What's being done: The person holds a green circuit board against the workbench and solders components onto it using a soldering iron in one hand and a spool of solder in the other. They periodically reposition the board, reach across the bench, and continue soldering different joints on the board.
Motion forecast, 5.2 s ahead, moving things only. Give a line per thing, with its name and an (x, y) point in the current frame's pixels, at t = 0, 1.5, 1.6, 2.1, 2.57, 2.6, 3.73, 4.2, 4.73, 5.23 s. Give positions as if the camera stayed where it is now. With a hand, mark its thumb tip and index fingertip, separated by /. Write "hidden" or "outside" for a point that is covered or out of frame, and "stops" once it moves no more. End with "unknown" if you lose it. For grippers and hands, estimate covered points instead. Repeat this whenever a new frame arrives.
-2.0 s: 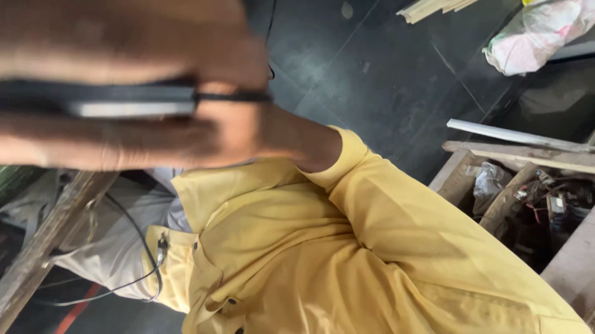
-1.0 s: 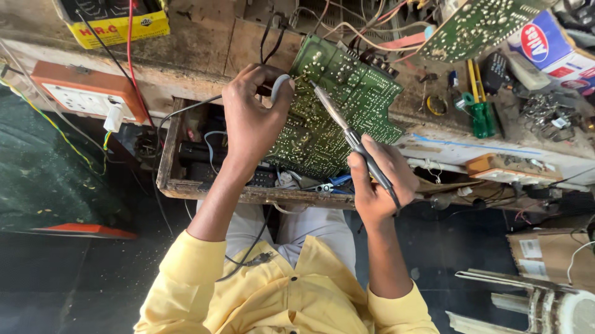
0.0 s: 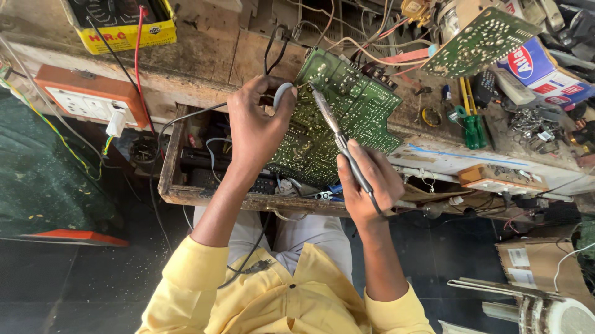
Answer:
black-handled soldering iron: (341, 142) (338, 135) (340, 133) (342, 133) (341, 131) (341, 130) (351, 137) (346, 157) (253, 223) (334, 190)
small grey-white solder spool: (283, 96) (285, 96) (286, 96) (288, 99) (288, 100) (288, 100) (294, 108) (266, 126) (188, 188) (128, 235)
left hand: (292, 89)/(288, 91) (294, 89)/(288, 91) (295, 90)/(289, 92) (296, 92)/(288, 93) (297, 93)/(290, 94) (297, 94)/(290, 94) (303, 104)/(298, 98) (279, 122)/(267, 112) (129, 275)/(127, 272) (141, 215)/(137, 217)
right hand: (341, 153)/(354, 141) (336, 147)/(349, 130) (338, 146)/(352, 129) (340, 145)/(354, 128) (339, 143)/(352, 124) (339, 144)/(353, 125) (351, 150)/(366, 133) (350, 169)/(360, 157) (264, 232)/(278, 208) (349, 216)/(366, 192)

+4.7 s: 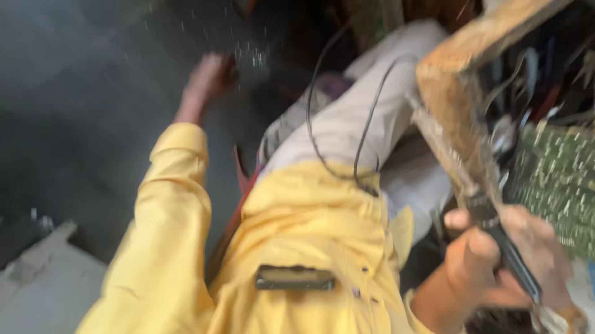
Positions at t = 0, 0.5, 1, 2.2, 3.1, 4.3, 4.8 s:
black-handled soldering iron: (476, 199) (581, 268) outside outside outside stops
small grey-white solder spool: (475, 93) (344, 55) outside outside outside stops
left hand: (249, 58)/(249, 51) (373, 48)/(367, 45) outside outside outside outside outside
right hand: (495, 233)/(525, 224) (574, 310)/outside outside outside outside outside outside

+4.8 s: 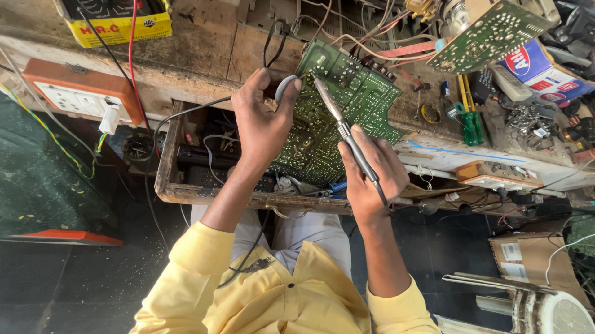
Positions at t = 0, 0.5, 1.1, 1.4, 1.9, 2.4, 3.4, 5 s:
black-handled soldering iron: (344, 129) (344, 129) (345, 130) (347, 133) (350, 133) (351, 135) (266, 227) (527, 230)
small grey-white solder spool: (285, 88) (287, 90) (286, 89) (287, 95) (291, 99) (292, 99) hidden (408, 98)
left hand: (298, 81)/(291, 84) (298, 82)/(292, 84) (298, 82)/(291, 86) (297, 89)/(291, 89) (301, 93)/(296, 89) (302, 94)/(297, 90) (128, 279)/(120, 276) (406, 103)/(405, 93)
right hand: (342, 141)/(358, 126) (342, 141)/(359, 126) (343, 143)/(360, 127) (346, 146)/(362, 130) (349, 147)/(366, 130) (350, 149)/(368, 133) (281, 246)/(291, 213) (540, 262)/(548, 251)

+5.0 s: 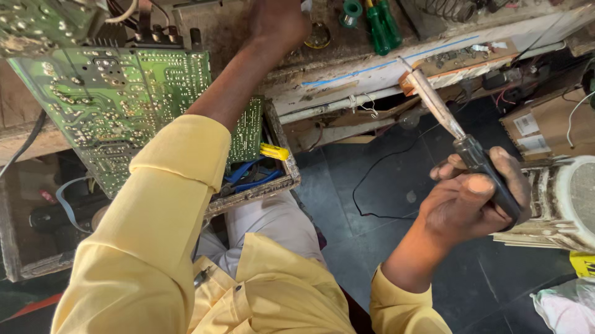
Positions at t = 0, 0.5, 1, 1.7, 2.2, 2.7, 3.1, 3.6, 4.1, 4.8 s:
black-handled soldering iron: (465, 145) (453, 139) (450, 135) (190, 140) (156, 136) (159, 131) (160, 130) (148, 139) (133, 143) (130, 137)
small grey-white solder spool: (306, 6) (310, 7) (321, 19) (52, 117) (51, 108) (49, 106) (55, 104) (50, 105) (45, 104) (45, 103)
left hand: (304, 15)/(300, 1) (304, 19)/outside (324, 22)/(314, 11) (54, 106)/(54, 103) (50, 99)/(53, 96) (51, 95)/(56, 98) (55, 94)/(61, 96) (51, 92)/(56, 97) (46, 90)/(52, 95) (46, 89)/(48, 95)
right hand: (483, 187)/(499, 162) (469, 183)/(487, 153) (468, 173)/(488, 149) (208, 157)/(210, 134) (173, 150)/(168, 130) (174, 146)/(170, 124) (175, 144)/(171, 121) (163, 152)/(152, 135) (150, 156)/(132, 141) (148, 150)/(129, 133)

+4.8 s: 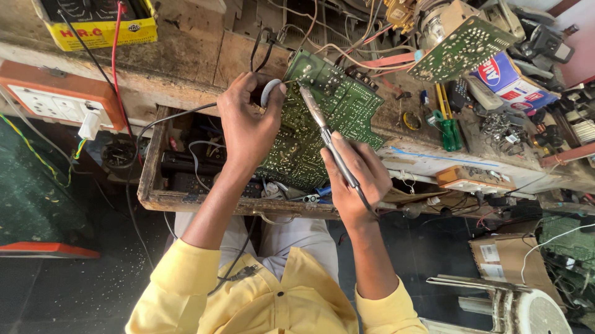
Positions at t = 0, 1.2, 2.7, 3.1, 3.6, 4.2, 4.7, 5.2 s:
black-handled soldering iron: (326, 135) (339, 138) (231, 240) (302, 197) (355, 154) (336, 142) (332, 143) (331, 145)
small grey-white solder spool: (271, 92) (279, 106) hidden (88, 258) (263, 114) (269, 100) stops
left hand: (282, 85)/(275, 88) (287, 100)/(285, 96) (101, 279)/(96, 281) (95, 244)/(96, 249) (272, 108)/(266, 104) (280, 96)/(276, 96) stops
right hand: (324, 148)/(337, 133) (340, 148)/(353, 133) (238, 259)/(255, 228) (307, 223)/(327, 202) (359, 169)/(372, 153) (337, 156)/(351, 141) (332, 154)/(346, 140) (330, 156)/(344, 143)

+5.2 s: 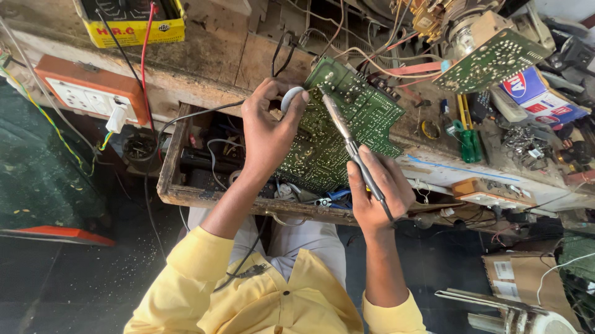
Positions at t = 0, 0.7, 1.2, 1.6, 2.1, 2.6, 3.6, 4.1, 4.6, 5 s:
black-handled soldering iron: (352, 148) (349, 140) (344, 140) (365, 137) (355, 142) (347, 140) (350, 136) (346, 141) (349, 140) (353, 142)
right hand: (351, 160)/(366, 147) (350, 150)/(366, 139) (341, 153)/(357, 138) (365, 149)/(378, 132) (350, 151)/(369, 137) (343, 151)/(362, 137) (346, 148)/(363, 133) (341, 149)/(359, 137) (344, 150)/(362, 137) (351, 153)/(367, 139)

